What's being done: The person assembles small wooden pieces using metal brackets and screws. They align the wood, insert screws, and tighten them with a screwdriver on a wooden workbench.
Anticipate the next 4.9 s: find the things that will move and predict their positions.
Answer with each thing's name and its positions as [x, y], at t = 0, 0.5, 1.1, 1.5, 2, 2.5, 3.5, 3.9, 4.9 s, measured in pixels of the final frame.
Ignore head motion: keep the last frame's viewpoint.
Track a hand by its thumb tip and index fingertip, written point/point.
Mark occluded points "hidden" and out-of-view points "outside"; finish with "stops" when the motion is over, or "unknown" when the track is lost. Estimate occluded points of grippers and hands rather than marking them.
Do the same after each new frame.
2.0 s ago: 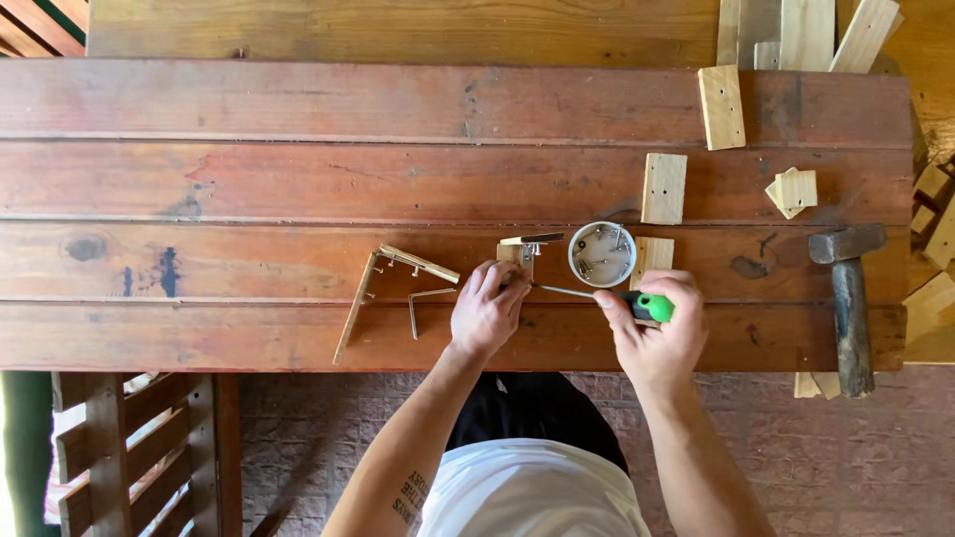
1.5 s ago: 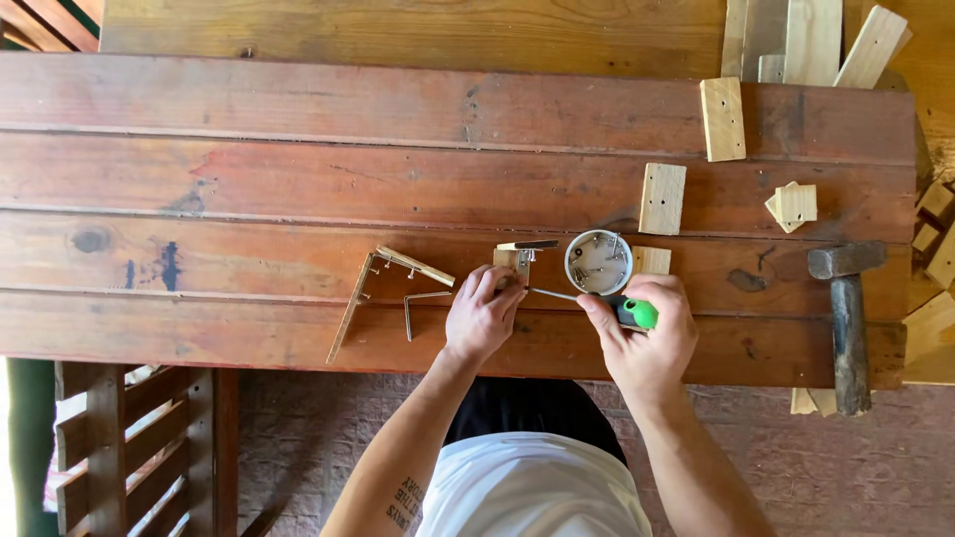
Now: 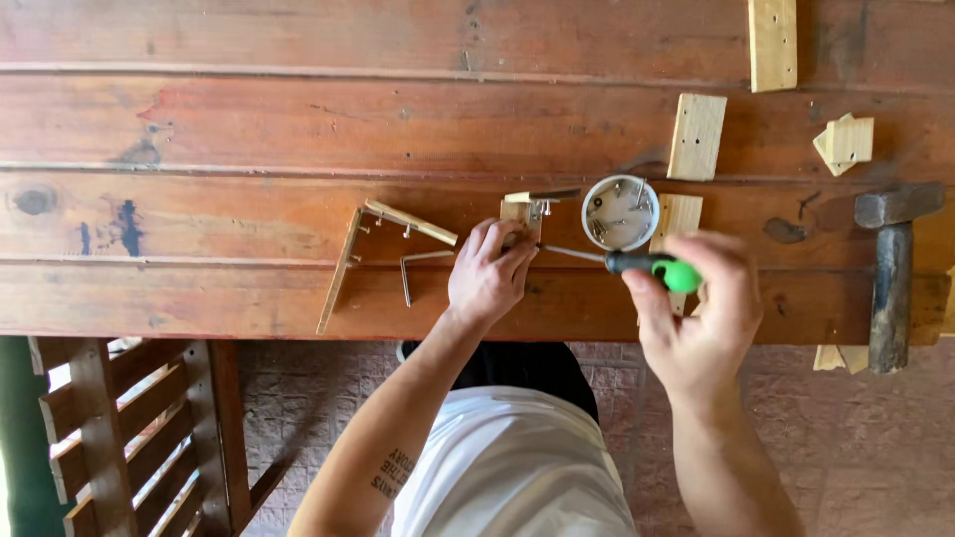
green and black screwdriver: [621, 263] [602, 259] [609, 286] [628, 282] [612, 279] [613, 275] [602, 294] [639, 280] [566, 190]
right hand: [631, 273]/[666, 240] [630, 268]/[649, 238] [640, 325]/[645, 304] [673, 325]/[681, 305] [660, 314]/[649, 295] [646, 317]/[669, 295] [623, 335]/[662, 312] [671, 338]/[711, 334] [553, 250]/[544, 245]

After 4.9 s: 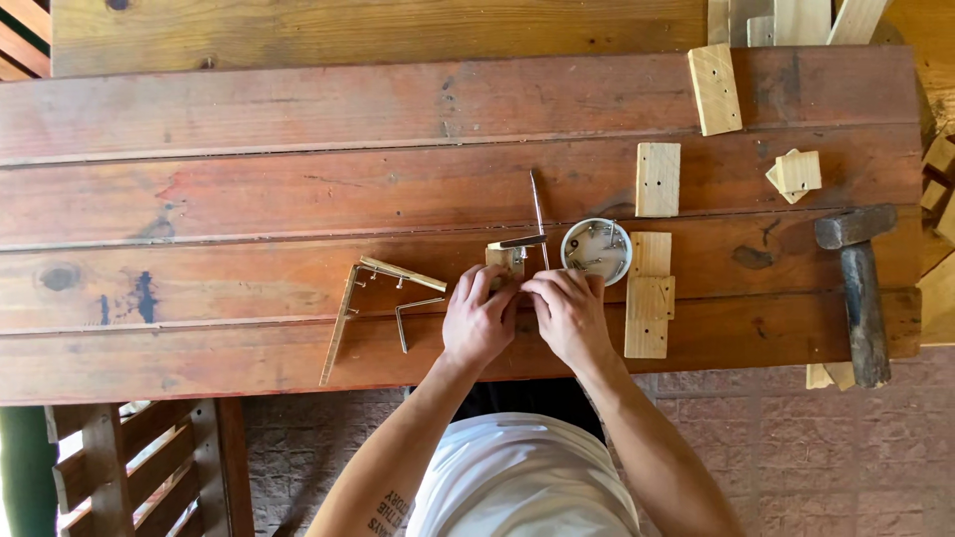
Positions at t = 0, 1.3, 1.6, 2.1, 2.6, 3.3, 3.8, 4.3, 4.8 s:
green and black screwdriver: [542, 236] [646, 318] [621, 334] [611, 334] [604, 335] [582, 324] [571, 332] stops
rectangular wooden plate: [516, 243] [520, 244] [528, 279] stops
metal angle bracket: [518, 257] [519, 256] [527, 290] stops
left hand: [517, 293]/[518, 286] [520, 280]/[512, 262] [527, 300]/[518, 296] stops
right hand: [535, 291]/[526, 287] [681, 350]/[696, 317] [642, 340]/[670, 324] [625, 334]/[660, 323] [615, 337]/[652, 325] [600, 341]/[628, 310] [601, 358]/[619, 328] [627, 353]/[624, 334] [628, 351]/[631, 333]

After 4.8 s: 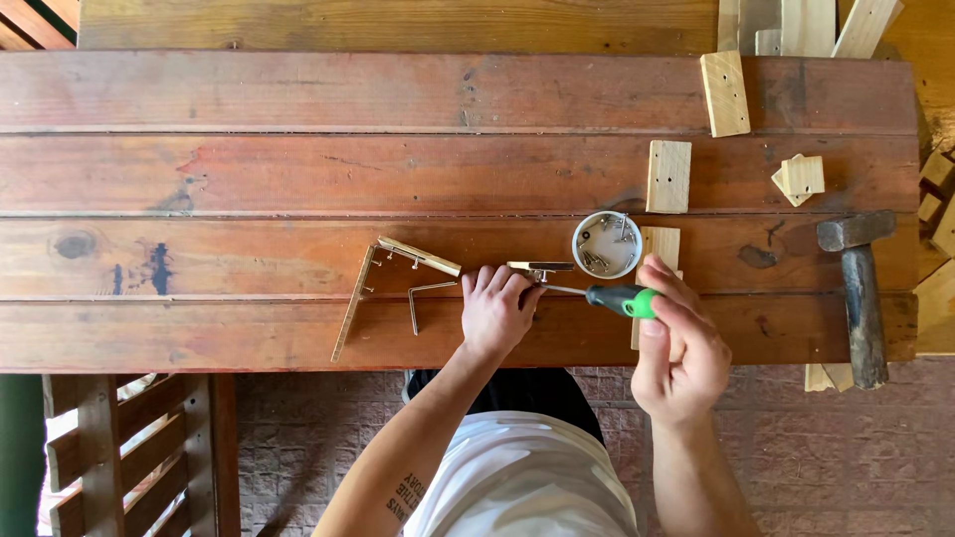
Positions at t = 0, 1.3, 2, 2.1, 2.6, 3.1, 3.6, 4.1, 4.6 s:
green and black screwdriver: [597, 295] [574, 280] [566, 246] stops
right hand: [648, 319]/[652, 302] [584, 329]/[603, 328] [558, 297]/[546, 281] [553, 295]/[544, 284] [555, 299]/[551, 297] [552, 301]/[548, 299] [563, 286]/[561, 284] [553, 279]/[548, 251] [547, 275]/[539, 261]

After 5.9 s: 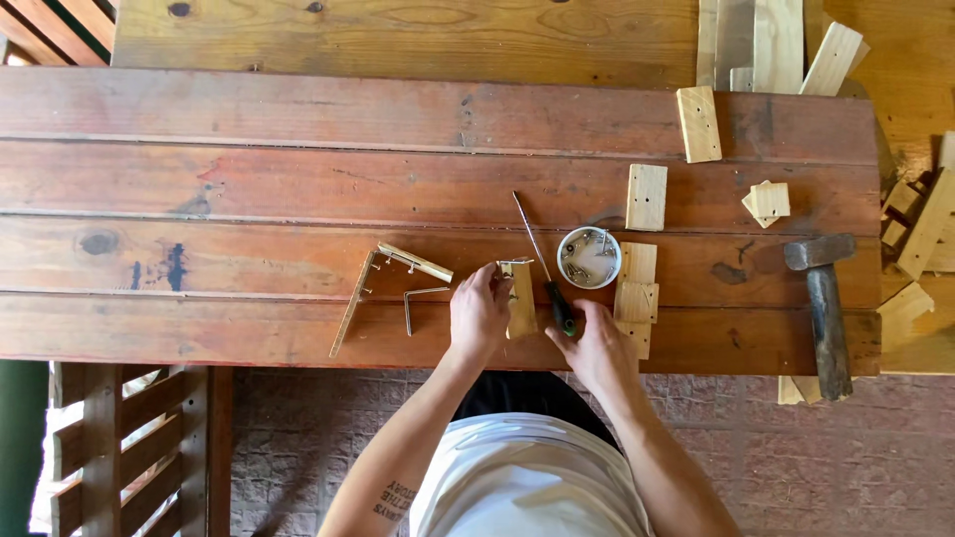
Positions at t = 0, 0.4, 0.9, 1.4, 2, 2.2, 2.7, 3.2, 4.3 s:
green and black screwdriver: [548, 277] [623, 290] [598, 314] [590, 314] [585, 319] [584, 320] [574, 314] [566, 311] [576, 312]
left hand: [510, 281]/[500, 274] [505, 298]/[499, 286] [523, 309]/[519, 290] stops
right hand: [551, 327]/[580, 304] [654, 308]/[672, 286] [631, 328]/[644, 298] [628, 326]/[639, 298] [616, 329]/[621, 303] [597, 331]/[608, 302] [587, 339]/[586, 308] [581, 338]/[579, 321] [612, 336]/[616, 319]

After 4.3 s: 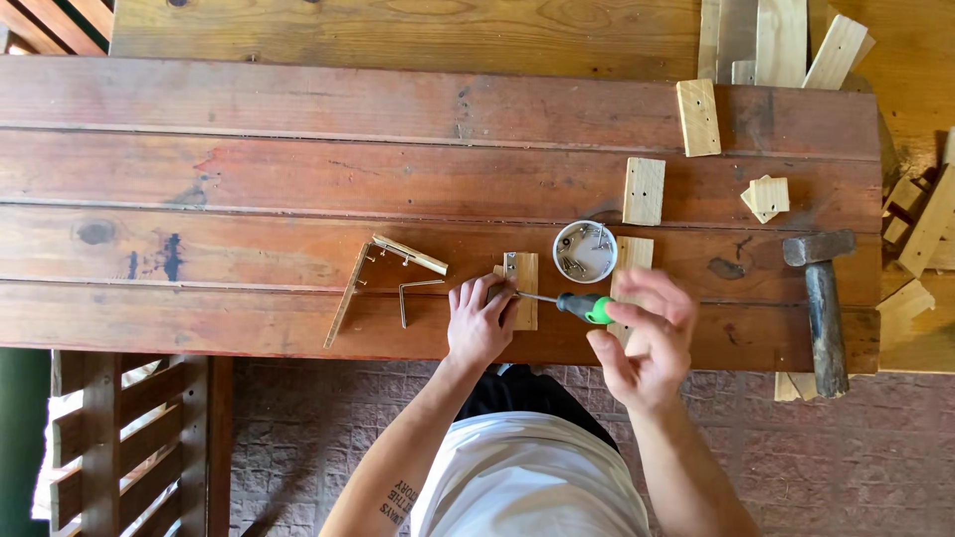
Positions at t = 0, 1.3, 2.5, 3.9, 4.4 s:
green and black screwdriver: [567, 303] [563, 300] [631, 323] [610, 322] [611, 318]
rectangular wooden plate: [522, 291] [519, 268] [530, 310] stops
left hand: [517, 301]/[515, 287] [571, 292]/[567, 284] [518, 294]/[519, 287] stops
right hand: [605, 329]/[609, 312] [582, 347]/[598, 348] [674, 358]/[695, 337] [658, 334]/[674, 327] [658, 325]/[673, 322]

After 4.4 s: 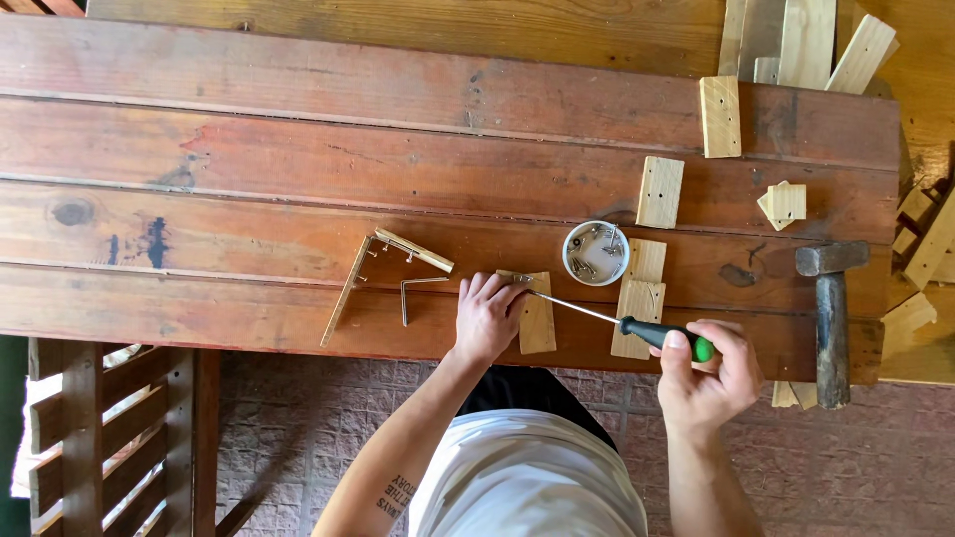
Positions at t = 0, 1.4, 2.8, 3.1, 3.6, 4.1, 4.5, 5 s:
green and black screwdriver: [625, 325] [586, 328] [639, 321] [617, 309] [588, 297] [578, 293] [549, 287] [549, 287]
rectangular wooden plate: [536, 313] [536, 314] [537, 313] [547, 312] [553, 321] [553, 321] [534, 316] [508, 309]
metal angle bracket: [521, 279] [518, 279] [520, 280] [541, 279] [537, 284] [534, 289] [499, 297] [408, 290]
left hand: [527, 295]/[527, 288] [526, 293]/[527, 285] [527, 297]/[518, 295] [545, 283]/[529, 284] [603, 266]/[614, 236] [534, 300]/[505, 296] [497, 315]/[480, 331] [411, 317]/[406, 347]
right hand: [675, 335]/[690, 332] [614, 379]/[637, 339] [672, 362]/[707, 352] [634, 360]/[665, 360] [595, 342]/[612, 333] [579, 314]/[594, 303] [536, 296]/[532, 291] [503, 315]/[502, 306]

